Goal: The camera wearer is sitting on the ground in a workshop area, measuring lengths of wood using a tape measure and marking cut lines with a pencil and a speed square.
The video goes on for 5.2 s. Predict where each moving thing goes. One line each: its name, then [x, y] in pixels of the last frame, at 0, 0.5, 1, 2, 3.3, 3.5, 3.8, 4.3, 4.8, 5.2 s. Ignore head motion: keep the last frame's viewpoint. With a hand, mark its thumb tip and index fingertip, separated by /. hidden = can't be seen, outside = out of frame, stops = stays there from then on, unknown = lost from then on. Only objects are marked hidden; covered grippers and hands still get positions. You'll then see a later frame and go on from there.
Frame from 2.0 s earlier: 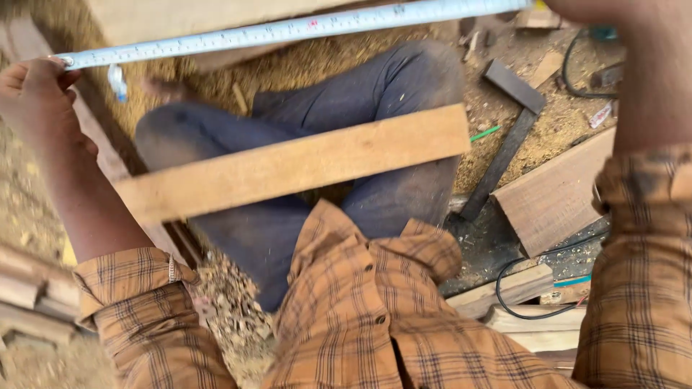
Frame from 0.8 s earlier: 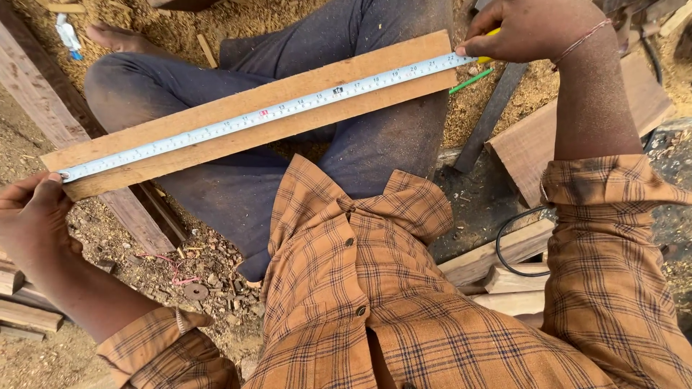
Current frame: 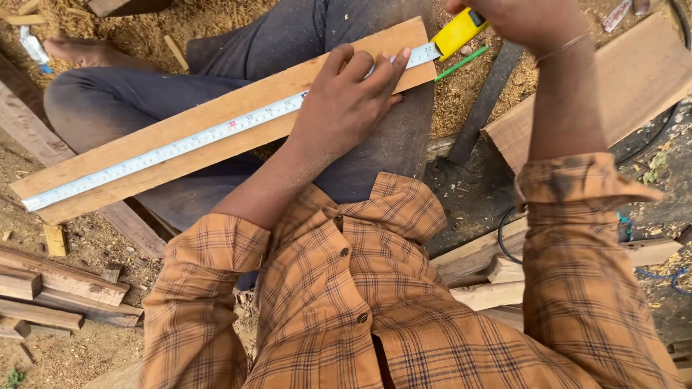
light wooden plank: [225, 121] [230, 114] [233, 116] [234, 117] [233, 113] [229, 117] [219, 127] [224, 138] [216, 129] [203, 133]
yellow tape measure: [460, 31] [482, 9] [479, 9] [449, 23] [467, 17] [468, 35] [465, 83] [475, 100] [464, 80] [464, 80]
green pen: [462, 63] [448, 65] [622, 3] [486, 12] [541, 28] [513, 48] [503, 90] [508, 111] [482, 86] [494, 85]
metal try square: [489, 92] [489, 92] [489, 92] [489, 92] [489, 92] [489, 92] [489, 92] [489, 92] [489, 92] [504, 59]
left hand: [398, 101]/[406, 48] [396, 93]/[407, 36] [399, 96]/[406, 44] [395, 94]/[405, 45] [393, 94]/[400, 46] [403, 98]/[404, 45] [366, 104]/[335, 76] [357, 141]/[318, 97] [341, 103]/[305, 43] [368, 106]/[343, 40]
right hand: [462, 1]/[462, 15] [466, 56]/[460, 52] outside [451, 45]/[451, 42] [508, 18]/outside [473, 43]/[481, 29] [448, 89]/[455, 67] [452, 99]/[471, 80] [456, 82]/[500, 64] [479, 77]/[510, 64]

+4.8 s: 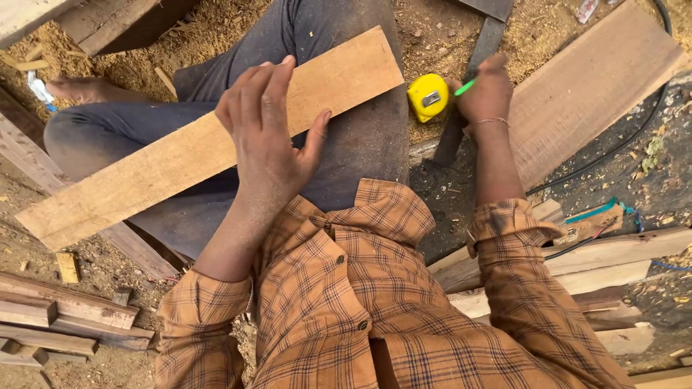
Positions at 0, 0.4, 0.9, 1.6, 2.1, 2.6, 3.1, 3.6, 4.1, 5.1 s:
light wooden plank: [214, 140] [204, 145] [206, 142] [221, 137] [234, 129] [238, 134] [239, 134] [236, 136] [230, 141] [228, 137]
green pen: [466, 88] [477, 87] [492, 89] [408, 142] [409, 132] [433, 150] [433, 149] [472, 92] [435, 59] [450, 149]
metal try square: [483, 56] [485, 62] [498, 51] [383, 69] [386, 82] [387, 90] [385, 90] [385, 93] [386, 99] [404, 73]
left hand: [327, 111]/[287, 62] [352, 113]/[320, 57] [358, 118]/[323, 61] [343, 117]/[340, 38] [344, 111]/[334, 30] [341, 110]/[323, 23] [342, 115]/[323, 25] [339, 113]/[326, 28] [344, 122]/[327, 34] [332, 111]/[269, 20]
right hand: [447, 84]/[487, 65] [466, 79]/[494, 65] [471, 72]/[493, 61] [389, 131]/[411, 113] [380, 135]/[405, 102] [395, 126]/[417, 130] [393, 127]/[414, 130] [444, 41]/[432, 37] [407, 47]/[391, 43] [413, 123]/[421, 120]

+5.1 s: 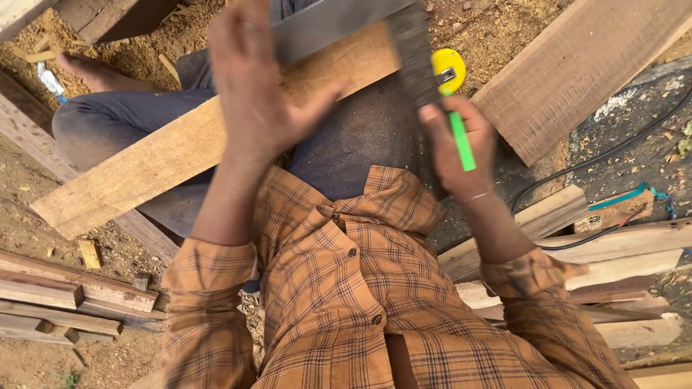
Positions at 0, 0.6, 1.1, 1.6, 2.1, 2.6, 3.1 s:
light wooden plank: [223, 128] [194, 83] [169, 63] [244, 157] stops
yellow tape measure: [448, 71] [448, 71] [431, 79] [419, 128] outside outside outside
green pen: [461, 138] [502, 44] [445, 63] [594, 6] [323, 150] [313, 212] [313, 208]
metal try square: [413, 56] outside outside stops
left hand: [334, 98]/outside [201, 33]/[181, 83] [1, 106]/[43, 69] [193, 189]/[227, 187] [211, 188]/[253, 179] [287, 232]/[291, 231] [261, 276]/[262, 264]
right hand: [421, 110]/[430, 107] [488, 33]/[511, 24] [434, 92]/[449, 50] [592, 2]/outside [303, 197]/[274, 143] [308, 228]/[275, 210] [309, 233]/[304, 197]

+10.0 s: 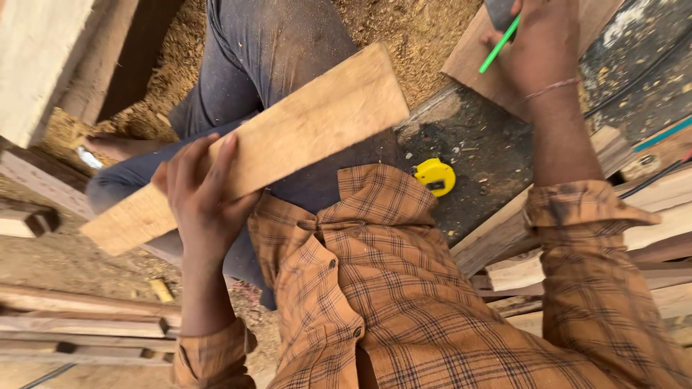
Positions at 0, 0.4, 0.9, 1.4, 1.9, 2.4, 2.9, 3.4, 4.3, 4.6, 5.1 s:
light wooden plank: [251, 151] [245, 151] [197, 198] [197, 198] [214, 181] [215, 180] [219, 178] [216, 183] [208, 181] stops
green pen: [500, 44] [521, 19] [493, 105] [469, 158] [434, 222] [451, 218] [449, 214] [457, 113] [439, 134] [399, 65] [432, 148]
metal try square: [500, 13] [494, 8] [451, 36] [419, 57] [356, 100] [365, 107] stops
left hand: [260, 189]/[235, 135] [253, 190]/[213, 143] [290, 170]/[207, 95] [321, 145]/[245, 49] [327, 145]/[295, 47] [315, 138]/[305, 64] [318, 144]/[307, 66] [313, 139]/[303, 65] [316, 144]/[300, 67] stops
right hand: [488, 40]/[527, 14] [480, 26]/[508, 11] [443, 75]/[469, 81] [423, 122]/[445, 132] [396, 193]/[417, 205] [411, 195]/[434, 204] [409, 194]/[432, 203] [419, 94]/[416, 98] [392, 114]/[398, 120] [365, 64]/[351, 52] [400, 151]/[386, 133]

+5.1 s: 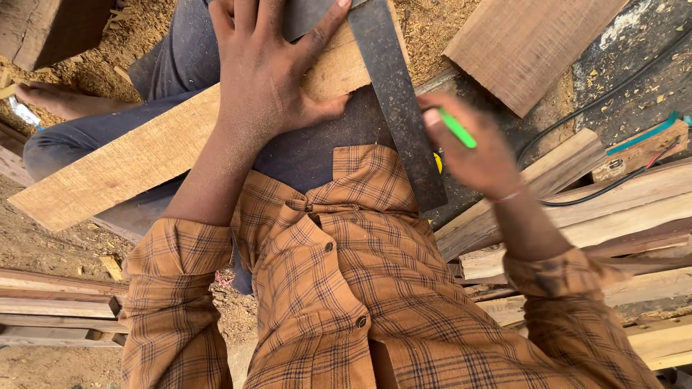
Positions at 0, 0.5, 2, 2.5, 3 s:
light wooden plank: [214, 123] [213, 118] outside hidden hidden
green pen: [455, 128] [524, 43] outside stops
metal try square: [391, 78] [478, 46] outside stops
left hand: [336, 105]/[342, 10] [318, 139]/[273, 56] outside unknown
right hand: [430, 124]/[414, 104] [495, 15]/[476, 23] outside outside outside

